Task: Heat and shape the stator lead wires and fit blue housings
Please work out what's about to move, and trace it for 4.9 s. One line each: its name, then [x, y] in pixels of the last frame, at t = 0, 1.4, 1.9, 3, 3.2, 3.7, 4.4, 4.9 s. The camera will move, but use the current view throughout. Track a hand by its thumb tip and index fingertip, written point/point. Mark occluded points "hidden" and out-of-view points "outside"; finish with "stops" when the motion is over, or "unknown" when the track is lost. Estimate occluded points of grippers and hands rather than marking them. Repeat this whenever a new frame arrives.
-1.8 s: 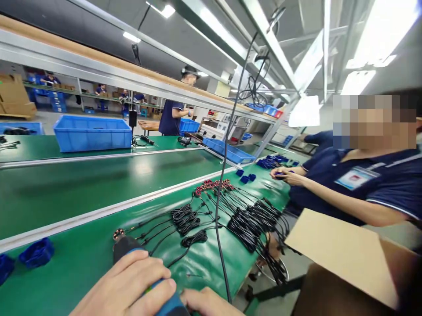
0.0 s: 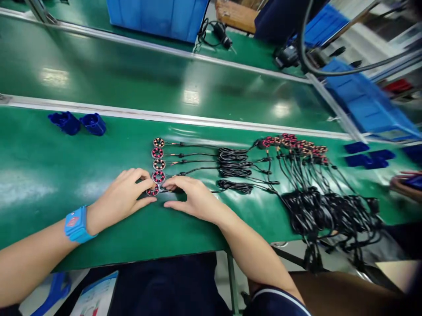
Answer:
red stator with black cable: [152, 189] [154, 205] stops
red stator with black cable: [158, 176] [161, 176] [159, 182] [160, 187] stops
copper stator with black cable: [159, 164] [159, 164] [159, 164] [159, 170] [159, 170] [160, 174] stops
left hand: [157, 199]/[153, 191] [158, 201]/[159, 182] [161, 187]/[159, 182] [163, 179]/[158, 172] [162, 178]/[159, 167] [163, 182]/[161, 169] [161, 162]/[158, 157] [162, 166]/[161, 156]
right hand: [164, 206]/[162, 187] [187, 186]/[177, 171] [169, 191]/[164, 179] [175, 158]/[165, 158] [172, 166]/[169, 173] [174, 169]/[168, 169] [168, 163]/[167, 158] [171, 155]/[168, 158]

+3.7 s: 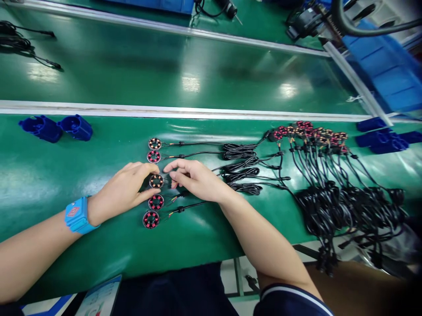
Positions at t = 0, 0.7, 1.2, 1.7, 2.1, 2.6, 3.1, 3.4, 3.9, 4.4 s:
red stator with black cable: [151, 219] [151, 219] [151, 219] [151, 219] [151, 219] [151, 219] [151, 219] [151, 219] [152, 223] [140, 200]
red stator with black cable: [156, 202] [156, 202] [156, 202] [156, 202] [156, 202] [156, 202] [156, 202] [156, 202] [159, 208] [147, 187]
copper stator with black cable: [156, 182] [156, 184] [156, 184] [156, 184] [156, 184] [156, 184] [156, 184] [156, 184] [157, 187] [150, 171]
red stator with black cable: [154, 156] [153, 160] [155, 164] [152, 169] [152, 169] [152, 169] [152, 169] [152, 169] [154, 171] [152, 158]
copper stator with black cable: [154, 144] [154, 144] [154, 144] [156, 144] [153, 146] [153, 146] [152, 154] [151, 156] [152, 155] [157, 146]
left hand: [161, 191]/[158, 175] [157, 167]/[153, 162] [158, 172]/[156, 160] [160, 150]/[157, 131] [155, 150]/[158, 136] [156, 151]/[154, 137] [157, 165]/[151, 160] [156, 166]/[151, 161] [171, 238]/[158, 172] [161, 213]/[158, 160]
right hand: [172, 174]/[166, 174] [165, 168]/[163, 162] [167, 158]/[164, 162] [166, 154]/[158, 135] [168, 143]/[166, 150] [166, 143]/[166, 140] [225, 147]/[224, 135] [231, 168]/[232, 151] [235, 166]/[233, 149] [234, 191]/[241, 161]

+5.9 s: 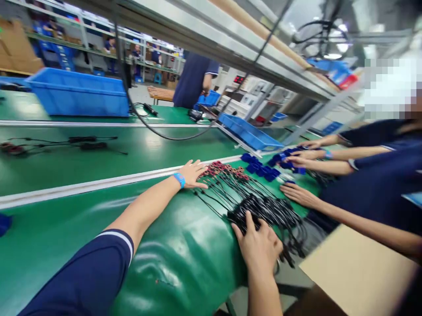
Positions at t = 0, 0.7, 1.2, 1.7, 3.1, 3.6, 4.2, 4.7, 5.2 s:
red stator with black cable: hidden hidden hidden hidden hidden hidden [166, 188] [71, 276] [87, 275]
pair of stators with black cables: [53, 145] [68, 142] hidden hidden [121, 206] stops
blue plastic housing: [3, 224] [3, 224] [3, 224] [3, 224] [3, 224] [43, 249] [90, 279] [76, 273] [90, 276]
left hand: [206, 188]/[206, 168] [47, 150]/[36, 144] unknown
right hand: [234, 223]/[246, 211] [179, 239]/[178, 222] [173, 238]/[175, 219] [164, 218]/[166, 204] [175, 192]/[170, 175] [194, 183]/[195, 182] [164, 193]/[167, 187] [79, 282]/[63, 268] [86, 287]/[84, 271]

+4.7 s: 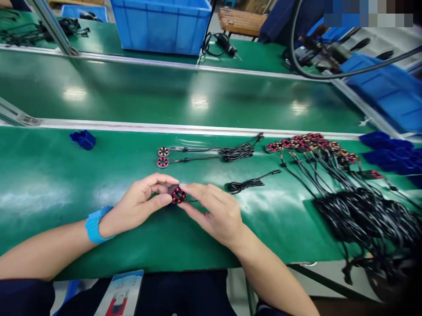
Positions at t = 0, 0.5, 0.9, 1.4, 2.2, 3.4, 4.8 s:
red stator with black cable: [177, 195] [175, 198] [175, 199] [176, 199] [173, 195] [167, 195] hidden
left hand: [172, 192]/[177, 180] [173, 210]/[175, 178] [173, 212]/[175, 181] [172, 210]/[173, 185] [174, 207]/[173, 195] [172, 198]/[167, 190] [169, 198]/[172, 193]
right hand: [183, 201]/[179, 187] [179, 205]/[178, 194] [186, 206]/[178, 194] [179, 209]/[177, 188] [195, 197]/[191, 190] [181, 204]/[173, 196] [174, 201]/[170, 194]

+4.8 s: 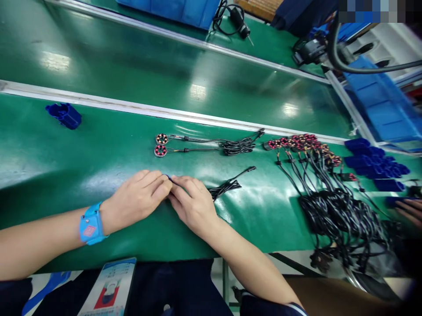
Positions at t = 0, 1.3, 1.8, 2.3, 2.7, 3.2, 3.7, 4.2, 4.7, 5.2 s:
red stator with black cable: hidden [163, 179] [166, 177] [159, 179] [152, 185] [147, 219] stops
red stator with black cable: hidden hidden hidden hidden hidden hidden [279, 139] [191, 170] [168, 183] [169, 185]
blue plastic housing: [169, 179] [163, 181] [166, 178] [159, 181] [152, 187] [147, 218] stops
blue plastic housing: [65, 115] [65, 115] [65, 115] [65, 115] [65, 115] [109, 149] [138, 171] [163, 181] [164, 184] [167, 185]
left hand: [166, 191]/[170, 185] [164, 193]/[160, 179] [166, 191]/[159, 178] [163, 193]/[161, 176] [161, 203]/[164, 179] unknown
right hand: [171, 194]/[167, 186] [228, 189]/[221, 182] [227, 188]/[220, 184] [214, 199]/[209, 174] [221, 196]/[222, 186] [280, 150]/[281, 146] [274, 146]/[275, 142] [188, 181]/[193, 160] [171, 194]/[168, 178] [184, 195]/[182, 178]

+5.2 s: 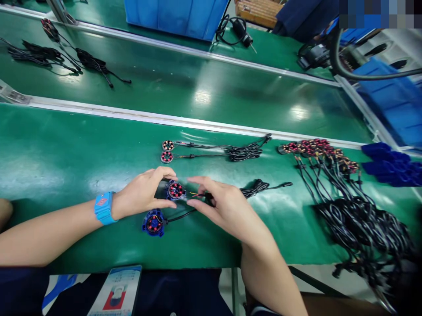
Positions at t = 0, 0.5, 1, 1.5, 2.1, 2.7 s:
red stator with black cable: [175, 190] [175, 192] [174, 191] [174, 191] [168, 198] [166, 184]
blue plastic housing: [173, 190] [173, 192] [171, 191] [173, 191] [166, 200] [167, 184]
left hand: [178, 207]/[175, 176] [177, 210]/[174, 177] [178, 208]/[174, 177] [175, 206]/[175, 190] [174, 214]/[177, 196] [176, 197]/[164, 180]
right hand: [190, 201]/[188, 183] [178, 201]/[177, 188] [173, 202]/[175, 183] [195, 202]/[197, 197] [193, 189]/[188, 181] [177, 188]/[177, 184]

